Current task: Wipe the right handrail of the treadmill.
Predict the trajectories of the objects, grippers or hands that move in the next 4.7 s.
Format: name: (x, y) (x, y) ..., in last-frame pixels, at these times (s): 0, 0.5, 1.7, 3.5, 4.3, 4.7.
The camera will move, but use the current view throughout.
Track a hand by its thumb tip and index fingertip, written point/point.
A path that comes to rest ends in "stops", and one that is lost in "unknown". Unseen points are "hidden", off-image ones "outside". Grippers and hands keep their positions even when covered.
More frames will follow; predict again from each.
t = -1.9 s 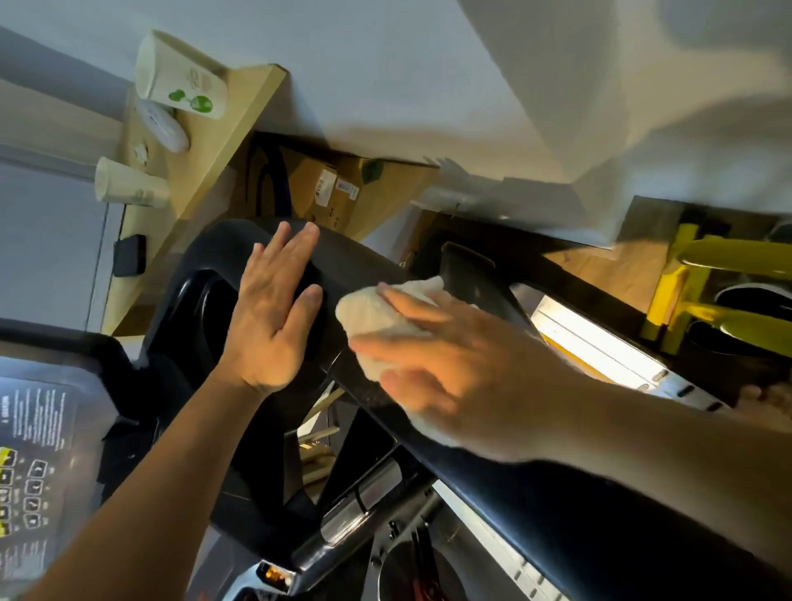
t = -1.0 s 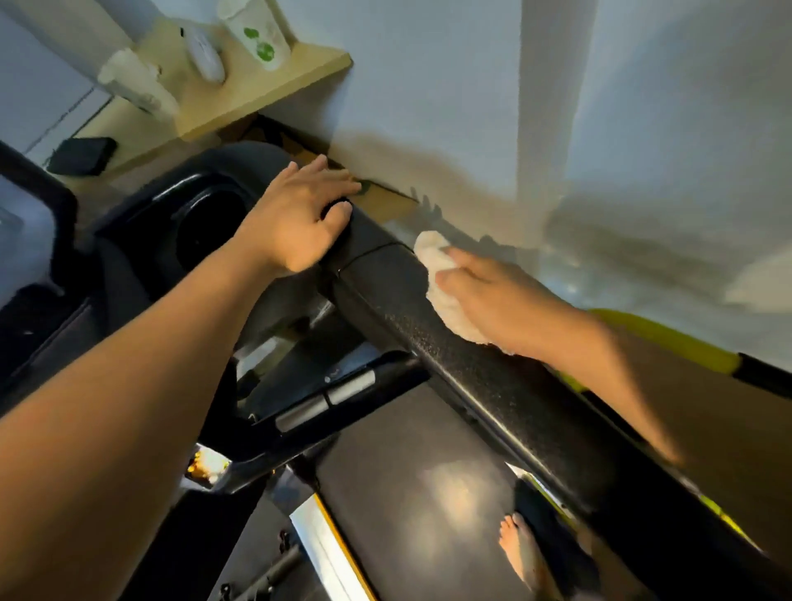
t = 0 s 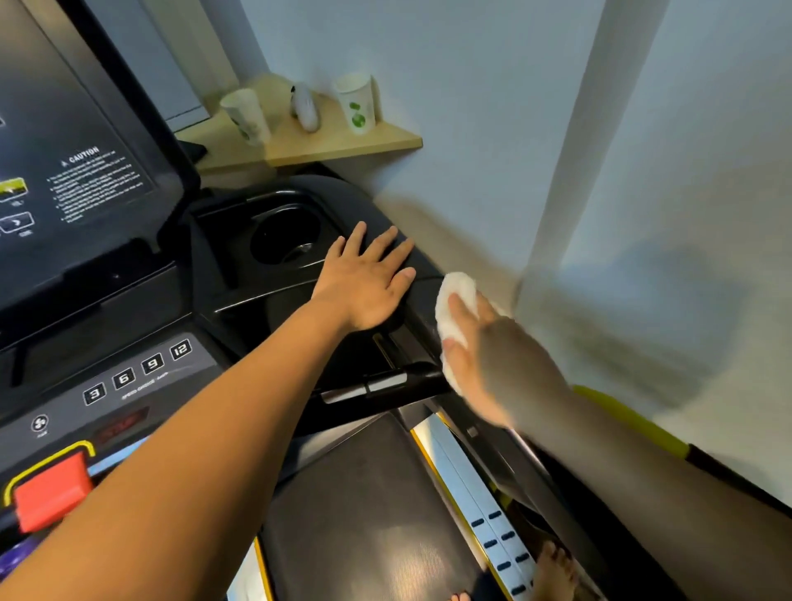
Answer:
white towel: (455, 325) (485, 339) (448, 357) hidden (608, 448) (642, 505)
left hand: (410, 266)/(410, 234) (411, 265)/(410, 234) (423, 381)/(385, 307) (521, 348)/(500, 327) (541, 359)/(499, 338) (599, 451)/(560, 391)
right hand: (452, 337)/(449, 295) (463, 367)/(464, 321) (436, 371)/(433, 319) unknown

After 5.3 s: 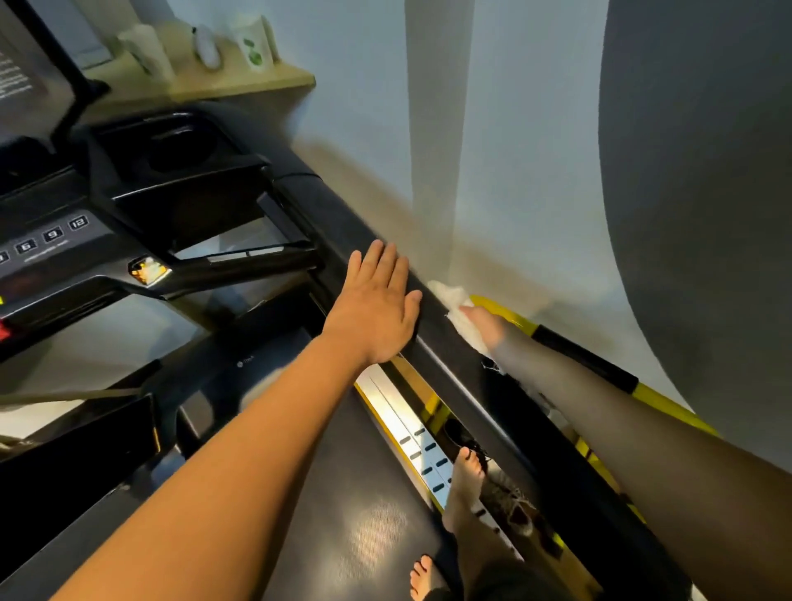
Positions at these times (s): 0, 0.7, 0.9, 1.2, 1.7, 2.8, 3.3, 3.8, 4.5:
white towel: (464, 320) (487, 369) (492, 348) (483, 329) (477, 346) (528, 383) (568, 422) (602, 474) (636, 514)
left hand: (416, 288)/(401, 252) (439, 313)/(427, 272) (440, 316)/(424, 275) (441, 317)/(427, 281) (441, 317)/(422, 279) (434, 319)/(420, 276) (437, 316)/(421, 274) (512, 348)/(487, 297) (623, 588)/(592, 495)
right hand: (474, 326)/(457, 316) (471, 345)/(463, 347) (490, 351)/(466, 339) (474, 325)/(455, 302) (482, 349)/(463, 357) (530, 385)/(508, 385) (564, 412)/(537, 404) (594, 462)/(573, 451) (635, 505)/(613, 485)

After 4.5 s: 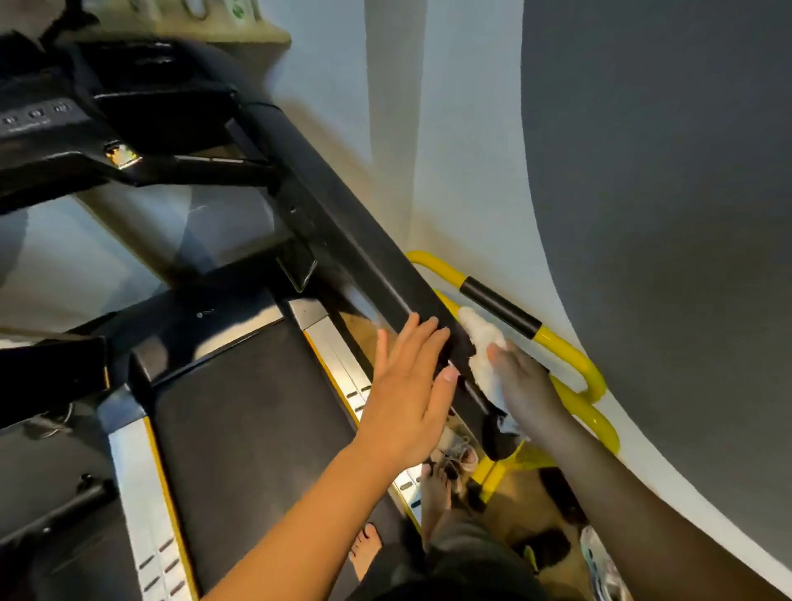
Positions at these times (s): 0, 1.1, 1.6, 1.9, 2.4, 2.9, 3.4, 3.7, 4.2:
white towel: (486, 359) (439, 359) (470, 350) (475, 336) (470, 345) (489, 337) (440, 298) (453, 321) (450, 347)
left hand: (448, 363)/(448, 327) (474, 418)/(444, 355) (465, 355)/(440, 316) (459, 331)/(433, 291) (507, 380)/(476, 333) (528, 367)/(490, 337) (464, 317)/(427, 291) (490, 346)/(450, 312) (477, 375)/(429, 352)

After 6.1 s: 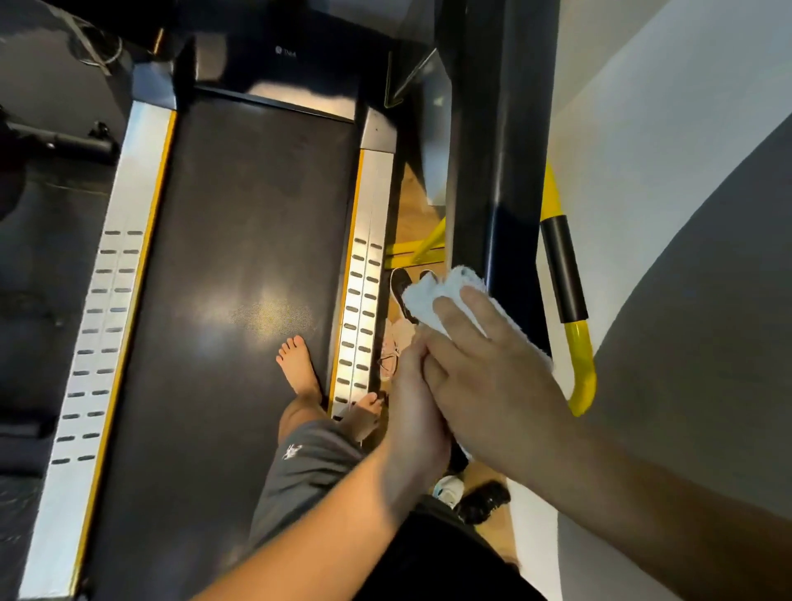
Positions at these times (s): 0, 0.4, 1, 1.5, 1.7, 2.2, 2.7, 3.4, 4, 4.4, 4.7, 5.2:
white towel: (460, 316) (488, 321) (481, 333) (487, 355) (506, 367) (488, 279) (502, 150) (501, 1) (463, 37) (447, 7) (449, 52) (447, 200)
left hand: (287, 325)/(286, 305) (350, 347)/(333, 332) (584, 401)/(562, 348) (476, 414)/(549, 383) (479, 375)/(514, 292) (471, 252)/(436, 172) (497, 141)/(463, 107) outside (469, 10)/outside outside (448, 67)/(453, 79) (436, 209)/(441, 222)
right hand: (468, 353)/(454, 350) (468, 374)/(481, 322) (497, 399)/(482, 395) (476, 410)/(506, 379) (478, 393)/(515, 390) (506, 270)/(509, 240) (501, 125)/(490, 114) outside (427, 14)/(451, 6) outside (421, 42)/(433, 32) (423, 192)/(447, 193)

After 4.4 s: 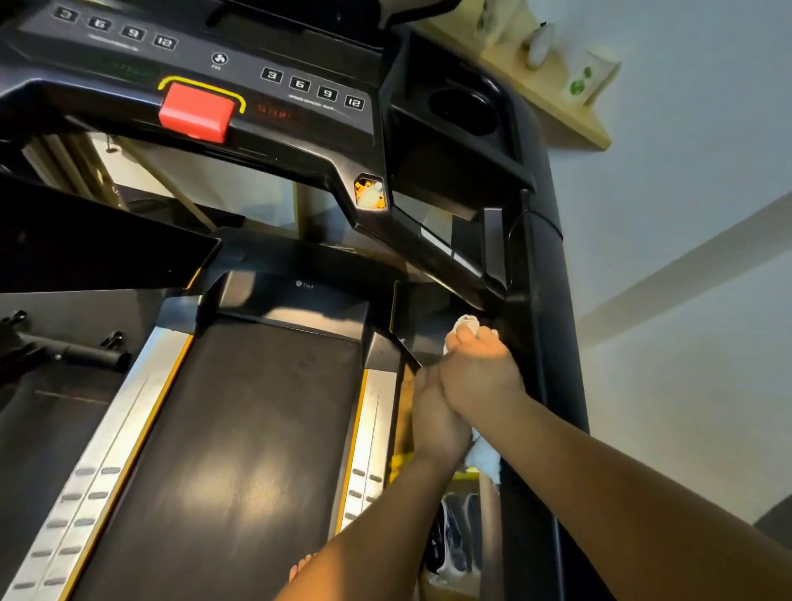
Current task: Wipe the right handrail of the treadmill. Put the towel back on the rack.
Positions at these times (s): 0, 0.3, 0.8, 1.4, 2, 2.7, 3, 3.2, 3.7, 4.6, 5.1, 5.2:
white towel: (473, 403) (477, 442) outside outside outside (543, 499) (540, 429) (545, 472) outside outside hidden hidden
left hand: (462, 384)/(467, 379) (476, 462)/(481, 465) outside outside outside (621, 487)/(621, 451) (611, 403)/(605, 374) (618, 463)/(603, 414) outside outside unknown
right hand: (449, 364)/(451, 348) (449, 437)/(458, 413) outside outside outside (528, 522)/(580, 468) (561, 428)/(603, 378) (585, 476)/(598, 428) outside outside unknown

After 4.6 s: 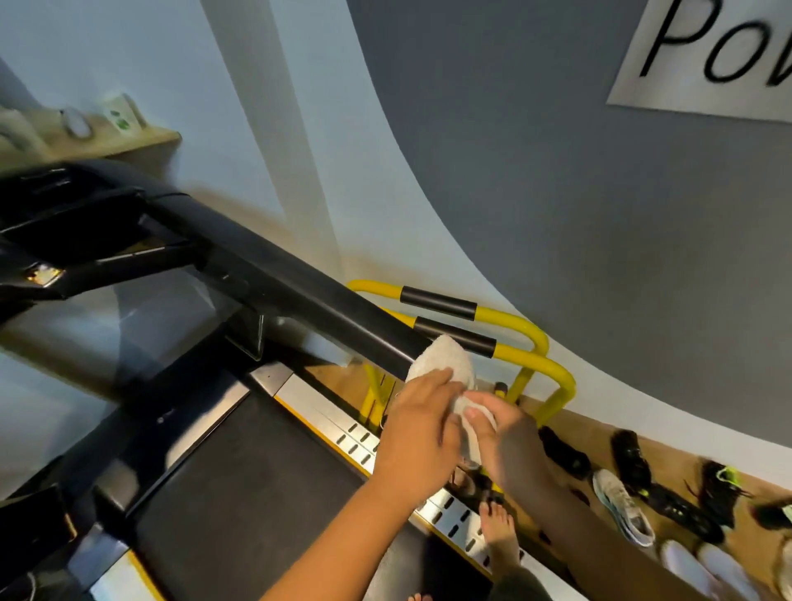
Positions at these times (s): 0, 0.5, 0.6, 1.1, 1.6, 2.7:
white towel: (448, 387) (112, 301) (30, 286) outside outside outside
left hand: (454, 417)/(462, 382) (83, 276)/(100, 274) outside outside outside outside
right hand: (469, 410)/(455, 397) (139, 294)/(103, 271) (46, 255)/(35, 206) outside outside outside

